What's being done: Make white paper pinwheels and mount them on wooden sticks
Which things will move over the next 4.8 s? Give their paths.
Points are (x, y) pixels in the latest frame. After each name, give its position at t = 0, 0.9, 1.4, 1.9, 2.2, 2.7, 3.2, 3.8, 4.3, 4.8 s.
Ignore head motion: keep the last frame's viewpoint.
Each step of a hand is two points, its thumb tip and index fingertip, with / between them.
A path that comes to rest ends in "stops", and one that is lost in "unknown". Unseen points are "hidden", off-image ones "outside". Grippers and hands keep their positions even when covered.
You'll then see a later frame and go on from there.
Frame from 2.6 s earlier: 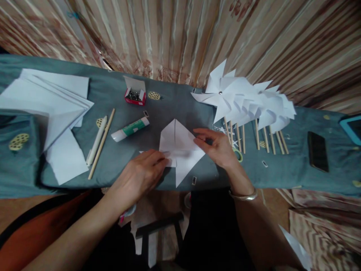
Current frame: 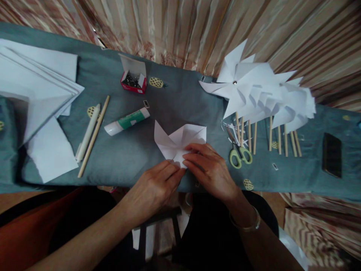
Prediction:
white paper pinwheel: (179, 148) (180, 146) (180, 146) (182, 147) (180, 147) (183, 155) stops
right hand: (188, 161)/(180, 160) (187, 161)/(179, 152) (184, 159)/(175, 153) (199, 134)/(193, 119) (204, 139)/(201, 129) (209, 160)/(208, 152) (210, 165)/(203, 163) (194, 172)/(187, 166) (195, 172)/(192, 172) (194, 171)/(188, 173)

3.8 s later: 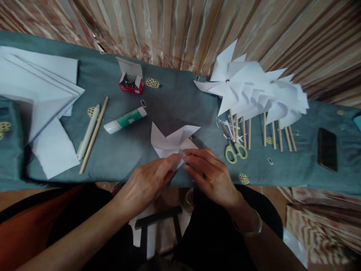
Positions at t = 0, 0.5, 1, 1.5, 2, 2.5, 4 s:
left hand: (172, 174)/(181, 160) (175, 181)/(184, 175) (176, 181)/(184, 173) (175, 178)/(184, 171) (177, 178)/(186, 175) (178, 177)/(187, 174) (176, 176)/(183, 172)
right hand: (189, 166)/(182, 161) (190, 166)/(187, 166) (190, 166)/(184, 168) (188, 167)/(183, 167) (190, 166)/(181, 161) (189, 165)/(182, 160) (187, 167)/(182, 164)

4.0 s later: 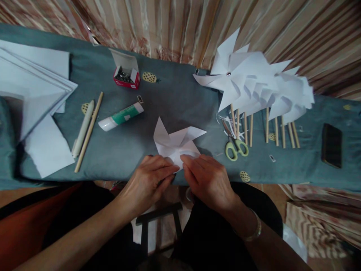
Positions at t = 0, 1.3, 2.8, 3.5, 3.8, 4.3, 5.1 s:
left hand: (174, 174)/(182, 170) (173, 173)/(182, 170) (175, 160)/(177, 160) stops
right hand: (186, 165)/(180, 162) (184, 166)/(177, 152) (184, 166)/(176, 152) (186, 166)/(177, 150) (184, 166)/(178, 149) (199, 148)/(202, 130) (179, 149)/(198, 123)

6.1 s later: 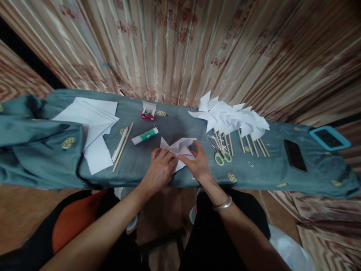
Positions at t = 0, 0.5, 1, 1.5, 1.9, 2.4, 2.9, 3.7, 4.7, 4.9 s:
white paper pinwheel: (178, 153) (176, 154) (176, 152) (180, 147) (181, 148) (180, 145) (119, 109) (71, 100) (74, 102) (75, 101)
left hand: (175, 163)/(179, 160) (172, 164)/(178, 161) (173, 157)/(174, 156) (178, 150)/(173, 143) (183, 152)/(177, 147) (183, 150)/(176, 144) (125, 114)/(114, 106) (80, 106)/(61, 92) (83, 108)/(66, 94) (85, 108)/(66, 95)
right hand: (179, 155)/(193, 141) (179, 156)/(192, 142) (179, 155)/(191, 139) (185, 151)/(198, 132) (185, 155)/(199, 132) (186, 155)/(200, 131) (189, 145)/(185, 141) (148, 113)/(148, 114) stops

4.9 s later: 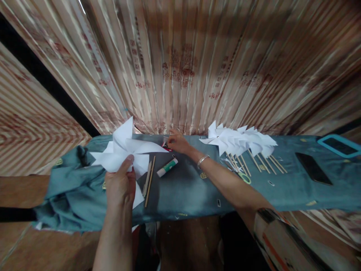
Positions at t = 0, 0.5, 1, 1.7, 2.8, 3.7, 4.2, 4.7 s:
white paper pinwheel: (129, 152) (166, 158) (187, 157) (193, 156) (210, 171) stops
small metal thumbtack: (166, 144) (203, 175) (211, 175) hidden (216, 176) stops
left hand: (135, 156)/(124, 148) (168, 160)/(159, 156) (191, 160)/(183, 156) (196, 160)/(189, 157) (216, 174)/(209, 170) stops
right hand: (170, 145)/(168, 146) (204, 174)/(204, 175) (214, 179)/(209, 174) (210, 183)/(205, 185) (219, 178)/(217, 179) stops

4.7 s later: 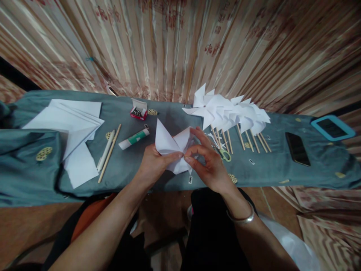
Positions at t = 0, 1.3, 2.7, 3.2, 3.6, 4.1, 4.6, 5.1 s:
right hand: (186, 158)/(186, 159) (185, 156)/(187, 155) (182, 157)/(181, 151) (182, 156)/(181, 152) stops

